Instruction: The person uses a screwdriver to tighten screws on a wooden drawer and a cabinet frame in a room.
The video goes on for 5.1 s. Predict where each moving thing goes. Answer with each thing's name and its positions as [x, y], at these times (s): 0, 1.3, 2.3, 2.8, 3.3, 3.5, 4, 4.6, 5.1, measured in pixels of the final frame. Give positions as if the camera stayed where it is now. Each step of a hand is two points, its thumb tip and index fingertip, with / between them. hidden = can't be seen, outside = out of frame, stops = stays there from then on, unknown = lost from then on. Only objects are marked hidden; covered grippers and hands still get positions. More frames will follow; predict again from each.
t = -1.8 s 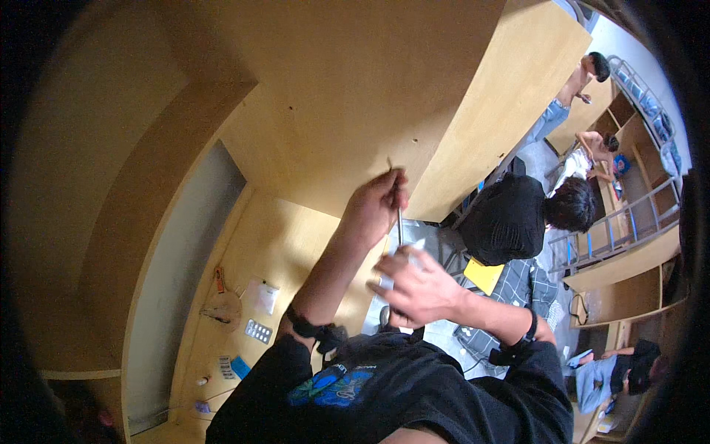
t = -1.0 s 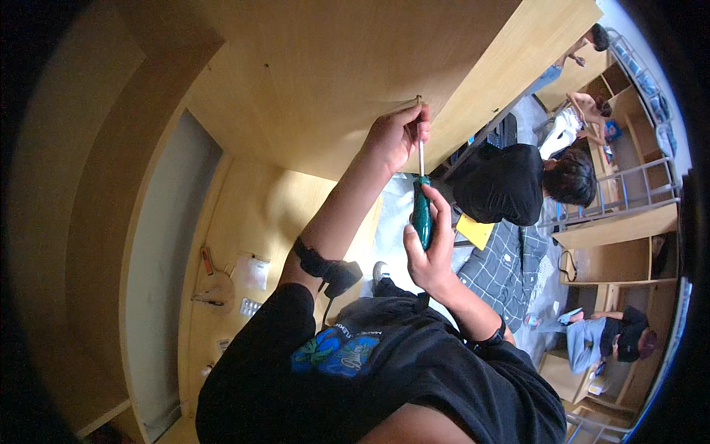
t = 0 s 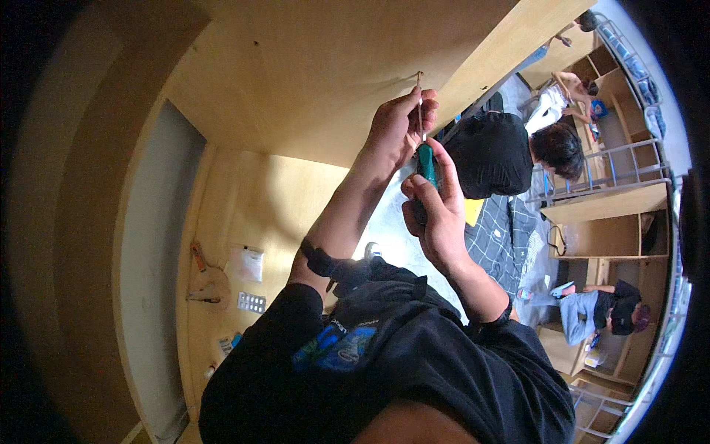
green-handled screwdriver: [425, 150] [428, 150] [427, 146] [387, 142] [382, 151] [393, 148] [398, 133] [403, 152] [402, 159]
small metal screw: [419, 75] [423, 76] [419, 76] [413, 73] [392, 81] [392, 83] [399, 80] stops
left hand: [414, 88]/[429, 98] [421, 79]/[432, 91] [417, 74]/[426, 89] [407, 68]/[412, 80] [384, 79]/[392, 96] [387, 83]/[395, 100] [402, 75]/[401, 95] [399, 71]/[411, 84] [398, 80]/[415, 88]
right hand: [417, 181]/[429, 144] [426, 175]/[434, 141] [444, 164]/[422, 167] [405, 156]/[381, 172] [418, 56]/[390, 62] [419, 55]/[400, 70] [430, 55]/[404, 60] [404, 170]/[378, 177] [408, 169]/[389, 186]

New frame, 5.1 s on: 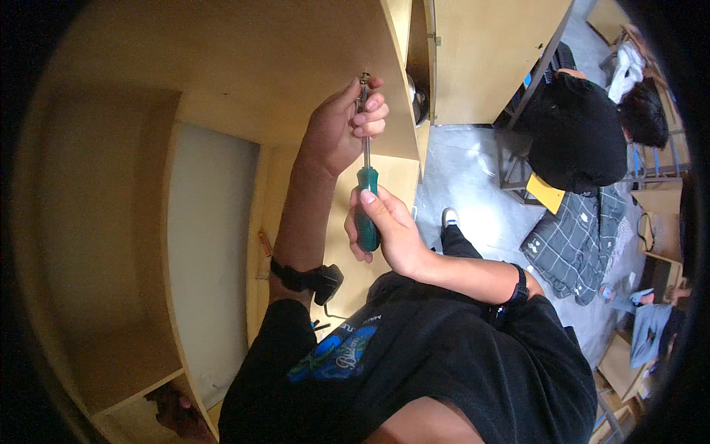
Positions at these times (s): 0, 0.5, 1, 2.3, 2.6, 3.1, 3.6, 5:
green-handled screwdriver: [367, 175] [372, 178] [374, 173] [384, 172] [381, 170] [383, 166] [362, 167] [348, 163]
small metal screw: [365, 77] [370, 80] [372, 77] [356, 93] [352, 91] [352, 82] [354, 85] [368, 76]
left hand: [358, 79]/[381, 83] [361, 78]/[383, 85] [362, 76]/[381, 85] [380, 95]/[406, 110] [378, 99]/[397, 113] [384, 124]/[414, 135] [340, 211]/[374, 220] [349, 210]/[343, 209]
right hand: [371, 187]/[356, 206] [375, 190]/[360, 208] [376, 184]/[356, 202] [362, 214]/[371, 204] [362, 233]/[371, 187] [374, 207]/[368, 207] [367, 192]/[354, 197] [359, 86]/[350, 100]

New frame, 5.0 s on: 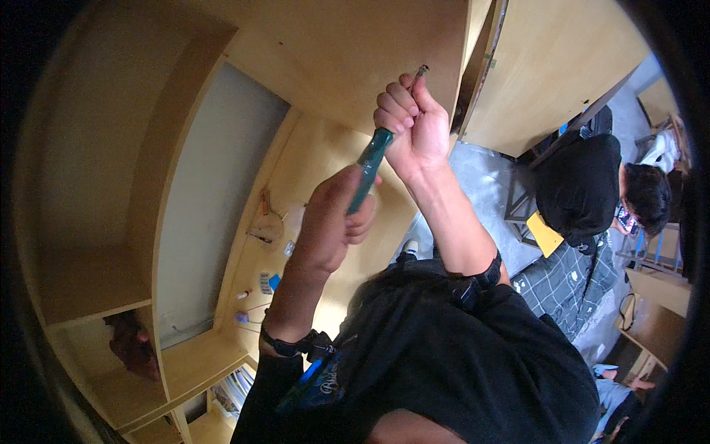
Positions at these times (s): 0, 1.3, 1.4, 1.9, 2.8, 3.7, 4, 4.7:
green-handled screwdriver: [382, 139] [366, 139] [365, 142] [371, 151] [363, 146] [371, 156] [361, 153] [360, 143]
small metal screw: [424, 69] [408, 70] [410, 69] [421, 71] [412, 72] [416, 68] [402, 75] [411, 72]
left hand: [371, 181]/[363, 180] [367, 171]/[333, 189] [359, 170]/[334, 191] [339, 172]/[341, 191] [317, 175]/[317, 180] [369, 175]/[347, 180] [348, 169]/[330, 176] [322, 164]/[318, 170]
right hand: [412, 75]/[401, 84] [393, 86]/[379, 106] [396, 85]/[381, 108] [407, 95]/[390, 130] [402, 93]/[382, 124] [399, 92]/[391, 119] [391, 106]/[371, 128] [397, 98]/[375, 124]

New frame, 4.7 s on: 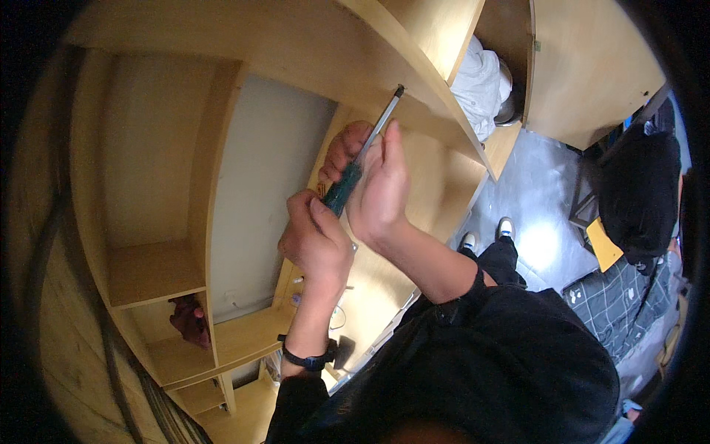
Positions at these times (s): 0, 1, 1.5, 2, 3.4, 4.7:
green-handled screwdriver: [353, 172] [378, 153] [371, 207] [394, 223] [369, 214] [325, 128]
small metal screw: [401, 89] [417, 82] [409, 83] stops
small metal screw: hidden hidden [332, 224] [328, 191] [321, 200] [313, 71]
left hand: [314, 196]/[318, 197] [343, 187]/[335, 189] [302, 202]/[300, 179] [334, 198]/[348, 193] [317, 196]/[325, 196] [314, 63]/[316, 78]
right hand: [395, 117]/[365, 153] [395, 108]/[383, 146] [349, 208]/[357, 209] [363, 218]/[374, 217] [354, 214]/[379, 214] [316, 110]/[316, 114]

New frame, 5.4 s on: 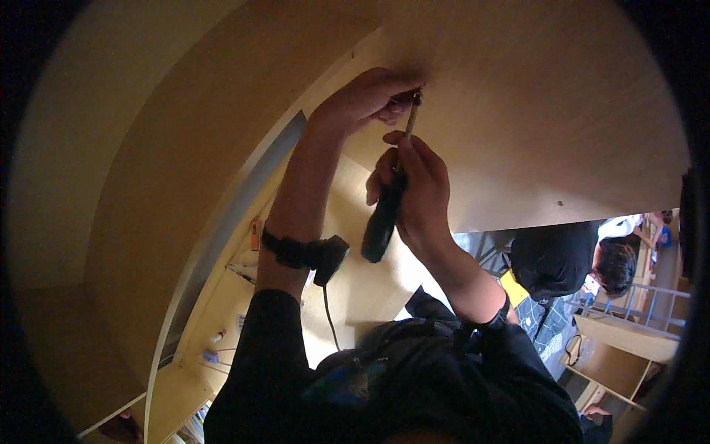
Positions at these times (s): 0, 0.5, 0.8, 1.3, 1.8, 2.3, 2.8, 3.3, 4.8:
green-handled screwdriver: [398, 178] [362, 167] [381, 161] [368, 152] [366, 137] [364, 156] [352, 151] [347, 148] [369, 140]
small metal screw: [420, 91] [426, 84] [416, 87] [415, 83] [417, 84] [415, 83] [412, 80] [413, 79] [415, 85]
left hand: [418, 84]/[411, 102] [362, 196]/[338, 174] [373, 197]/[370, 195] [359, 179]/[348, 170] [352, 160]/[337, 143] [356, 187]/[341, 170] [337, 200]/[322, 188] [329, 183]/[318, 175] [347, 144]/[328, 158]
right hand: [406, 140]/[384, 140] [387, 119]/[374, 117] [403, 108]/[378, 108] [418, 79]/[398, 77] [399, 98]/[385, 97] [400, 94]/[390, 99] [400, 89]/[385, 93] [396, 90]/[374, 91] [403, 86]/[388, 102]

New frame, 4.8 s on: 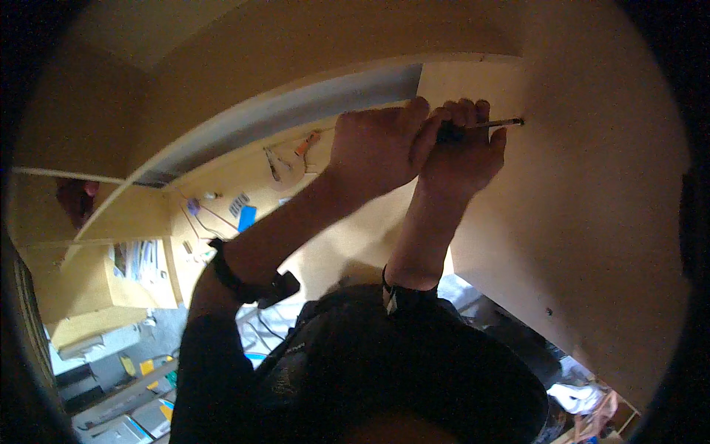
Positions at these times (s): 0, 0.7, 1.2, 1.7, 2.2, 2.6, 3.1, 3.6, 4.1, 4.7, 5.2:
green-handled screwdriver: [453, 131] [464, 127] [455, 114] [480, 127] [477, 125] [475, 123] [441, 129] [426, 129] [396, 142] [404, 119] [386, 98]
small metal screw: [520, 121] [521, 123] [517, 123] [515, 133] [515, 133] [512, 129] [514, 125] [512, 129] [498, 122] [492, 114] [479, 90]
left hand: [433, 119]/[411, 117] [435, 119]/[423, 109] [457, 120]/[430, 104] [466, 128]/[449, 101] [467, 133]/[444, 115] [448, 125]/[431, 76] [425, 129]/[406, 124] [413, 135]/[394, 124] [387, 165]/[371, 147] [373, 139]/[391, 121] [371, 118]/[371, 114]

